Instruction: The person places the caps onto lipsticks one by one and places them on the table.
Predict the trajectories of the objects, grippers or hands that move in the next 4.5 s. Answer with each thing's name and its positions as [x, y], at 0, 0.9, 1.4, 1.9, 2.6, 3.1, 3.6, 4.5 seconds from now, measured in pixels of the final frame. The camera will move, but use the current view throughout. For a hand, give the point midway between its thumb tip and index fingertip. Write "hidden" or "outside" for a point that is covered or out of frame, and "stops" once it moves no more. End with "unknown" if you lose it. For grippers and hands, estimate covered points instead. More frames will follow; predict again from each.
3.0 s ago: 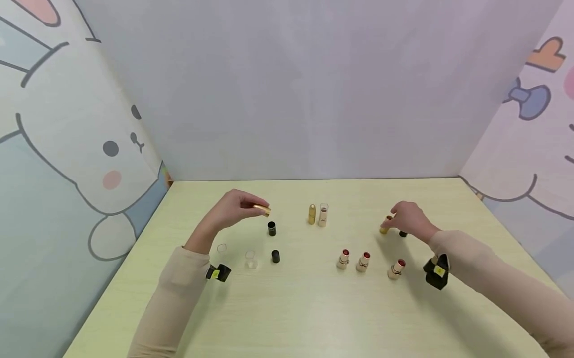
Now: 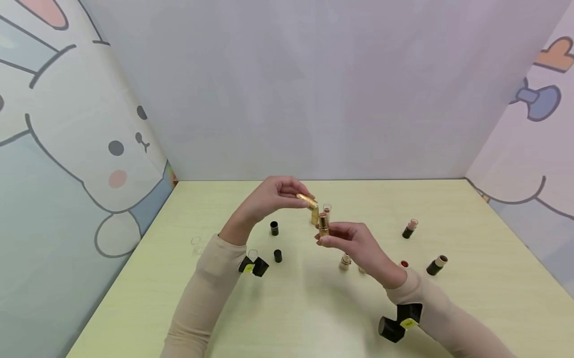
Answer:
gold bullet-shaped lipstick cap: [307, 201] [314, 205] [322, 205] [325, 207] [335, 196] [342, 197] [341, 209] [340, 214]
gold lipstick tube: [324, 225] [319, 223] [322, 221] [325, 222] [334, 209] [344, 208] [340, 219] [337, 223]
left hand: [309, 201] [320, 208] [330, 206] [332, 209] [314, 185] [298, 191] [284, 192] [283, 199]
right hand: [319, 237] [318, 231] [320, 223] [323, 222] [330, 213] [344, 212] [342, 221] [340, 225]

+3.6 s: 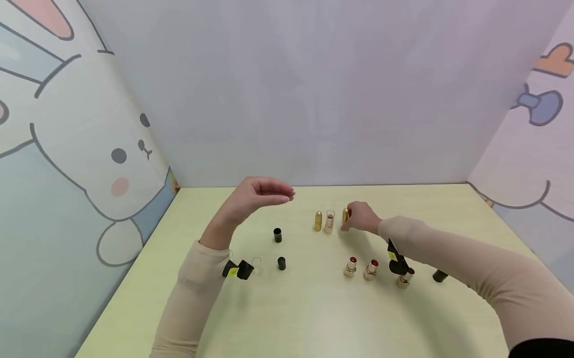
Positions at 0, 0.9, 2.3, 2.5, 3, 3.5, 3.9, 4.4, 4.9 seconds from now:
large black lipstick cap: [277, 235] [277, 235] [277, 235] [277, 235] [277, 235] [278, 233] [278, 233] [277, 227] [280, 221]
left hand: [289, 197] [288, 205] [270, 203] [265, 203] [275, 221] [277, 232] [279, 239] [279, 235] [284, 229]
right hand: [346, 226] [344, 231] [408, 198] [416, 203] [419, 204] [421, 208] [421, 211] [421, 212] [425, 207]

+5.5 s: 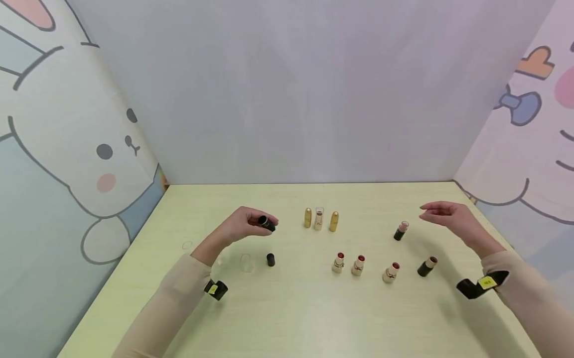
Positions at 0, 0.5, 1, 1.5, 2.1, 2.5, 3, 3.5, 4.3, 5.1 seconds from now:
large black lipstick cap: [266, 223] [270, 218] [270, 218] [273, 215] [288, 199] [292, 192] [299, 184] [304, 189] [307, 194] [311, 196]
black lipstick tube with pink top: [401, 231] [401, 231] [401, 232] [401, 200] [328, 216] [322, 215] [320, 213] [316, 216] stops
left hand: [274, 230] [273, 228] [273, 228] [278, 224] [294, 208] [295, 197] [297, 185] [308, 186] [309, 192] [316, 192]
right hand: [426, 214] [406, 231] [404, 239] [399, 204] [322, 218] [317, 219] [314, 219] stops

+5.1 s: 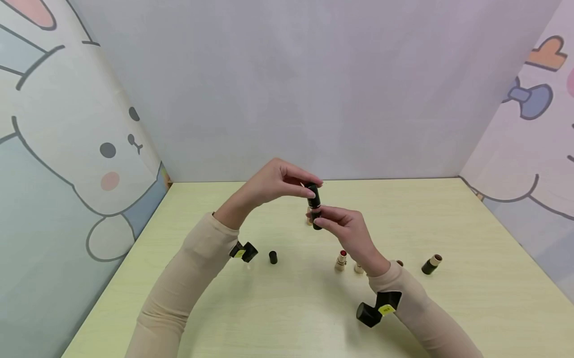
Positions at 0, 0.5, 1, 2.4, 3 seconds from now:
large black lipstick cap: [312, 195] [313, 197] [313, 200] [315, 196] [319, 185]
left hand: [318, 191] [318, 192] [319, 196] [323, 193] [317, 172]
right hand: [313, 217] [313, 217] [313, 219] [315, 214] [320, 205]

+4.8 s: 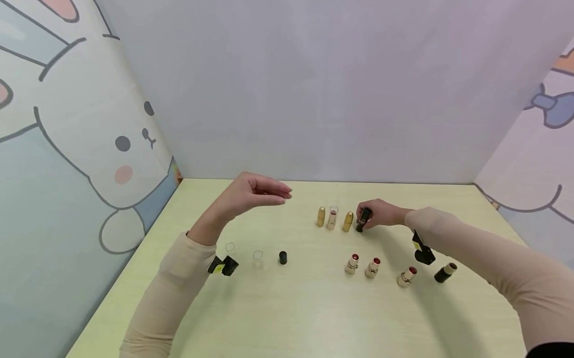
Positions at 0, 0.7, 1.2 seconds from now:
left hand: [287, 198] [282, 198] [262, 195]
right hand: [364, 227] [368, 222] [418, 165]

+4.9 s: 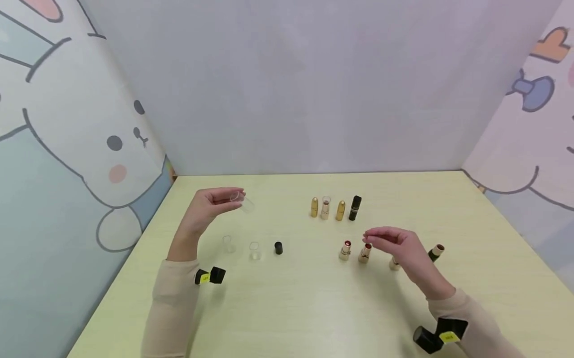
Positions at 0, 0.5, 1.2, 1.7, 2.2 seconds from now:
right hand: [369, 240] [354, 265] [345, 263] [340, 258] [340, 250]

